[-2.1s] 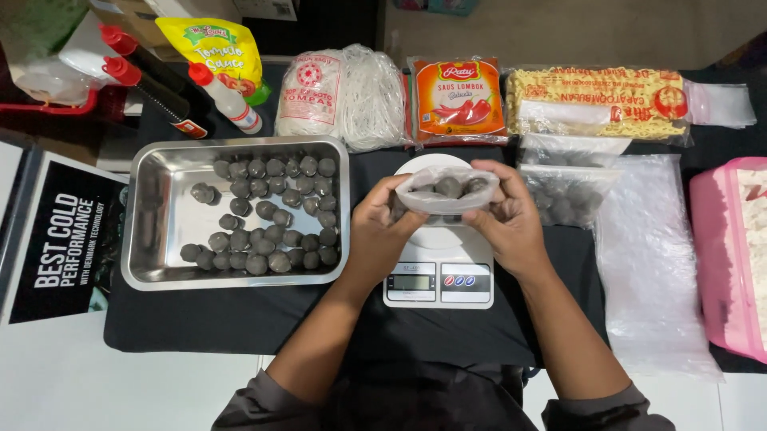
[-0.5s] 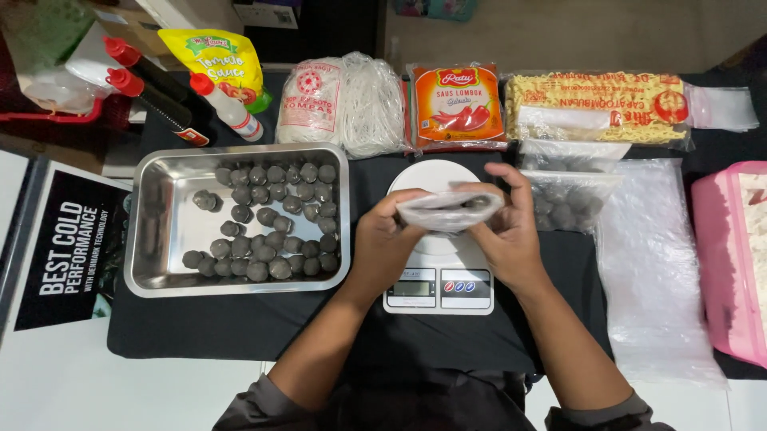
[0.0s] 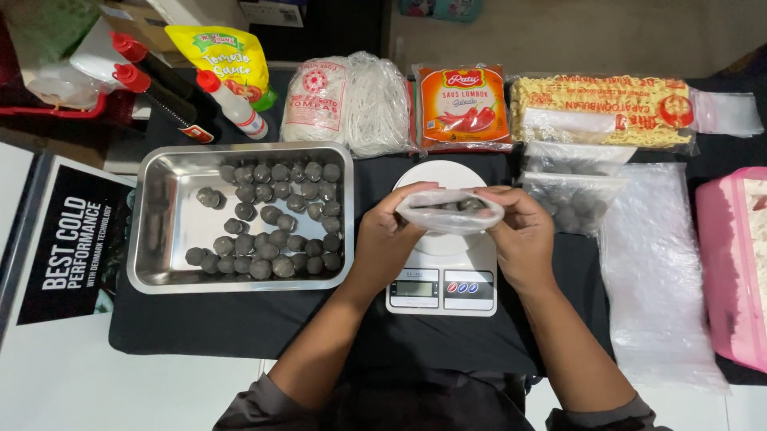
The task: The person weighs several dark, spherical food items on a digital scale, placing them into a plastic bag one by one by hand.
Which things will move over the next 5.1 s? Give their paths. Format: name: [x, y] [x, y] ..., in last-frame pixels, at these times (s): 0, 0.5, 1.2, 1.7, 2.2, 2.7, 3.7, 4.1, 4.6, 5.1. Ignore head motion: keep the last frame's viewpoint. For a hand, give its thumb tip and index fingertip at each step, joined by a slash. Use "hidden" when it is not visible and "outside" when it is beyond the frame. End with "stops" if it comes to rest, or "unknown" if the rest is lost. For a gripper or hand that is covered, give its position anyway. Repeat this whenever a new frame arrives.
left hand: [434, 214]/[432, 180] [427, 218]/[436, 179] [437, 223]/[440, 185] [428, 214]/[424, 180] [428, 214]/[434, 188] [454, 233]/[455, 202] [421, 215]/[454, 210] [419, 217]/[453, 212] [416, 225]/[455, 221] [421, 220]/[454, 199]
right hand: [478, 211]/[482, 196] [482, 210]/[487, 198] [478, 208]/[485, 189] [498, 207]/[492, 178] [497, 213]/[487, 183] [491, 223]/[485, 214] [469, 214]/[464, 224] [468, 216]/[461, 227] [466, 217]/[455, 231] [463, 223]/[456, 234]

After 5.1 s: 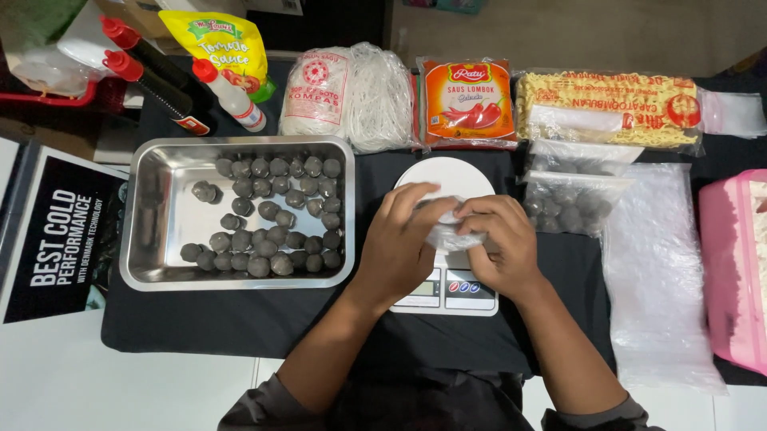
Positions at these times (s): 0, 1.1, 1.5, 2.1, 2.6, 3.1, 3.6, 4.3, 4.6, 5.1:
clear plastic bag of dark balls: [453, 226] [440, 218] [442, 221] [459, 225] [459, 207] [456, 200] [449, 194] [456, 215] [464, 199] [459, 205]
left hand: [425, 220]/[459, 200] [413, 247]/[428, 237] [429, 246]/[421, 242] [437, 246]/[440, 207] [418, 201]/[428, 194] [413, 206]/[422, 180] [394, 187]/[408, 175] [433, 222]/[430, 205] [415, 193]/[424, 190] [411, 207]/[418, 198]
right hand: [466, 223]/[459, 234] [470, 252]/[457, 249] [464, 261]/[464, 257] [484, 208]/[477, 207] [504, 194]/[497, 194] [501, 197]/[503, 179] [510, 183]/[480, 186] [472, 213]/[485, 215] [515, 195]/[530, 200] [491, 210]/[497, 195]

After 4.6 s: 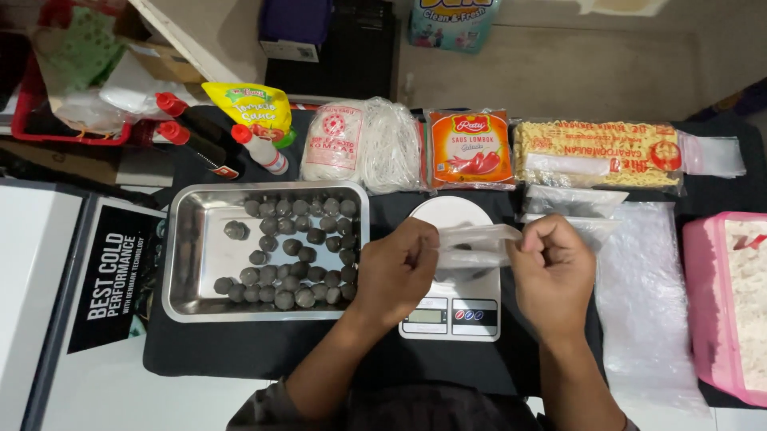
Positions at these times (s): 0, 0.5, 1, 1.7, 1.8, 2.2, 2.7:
clear plastic bag of dark balls: [470, 250] [466, 255] [464, 287] [465, 269] [463, 261] [472, 211] [472, 214]
left hand: [427, 244]/[436, 243] [425, 257]/[430, 250] [415, 305]/[428, 295] [420, 276]/[422, 268] [420, 258]/[422, 249] [432, 194]/[437, 183] [441, 215]/[440, 194]
right hand: [515, 245]/[527, 253] [494, 259]/[499, 245] [507, 313]/[516, 305] [505, 277]/[515, 261] [505, 259]/[511, 242] [520, 205]/[523, 190] [520, 214]/[529, 196]

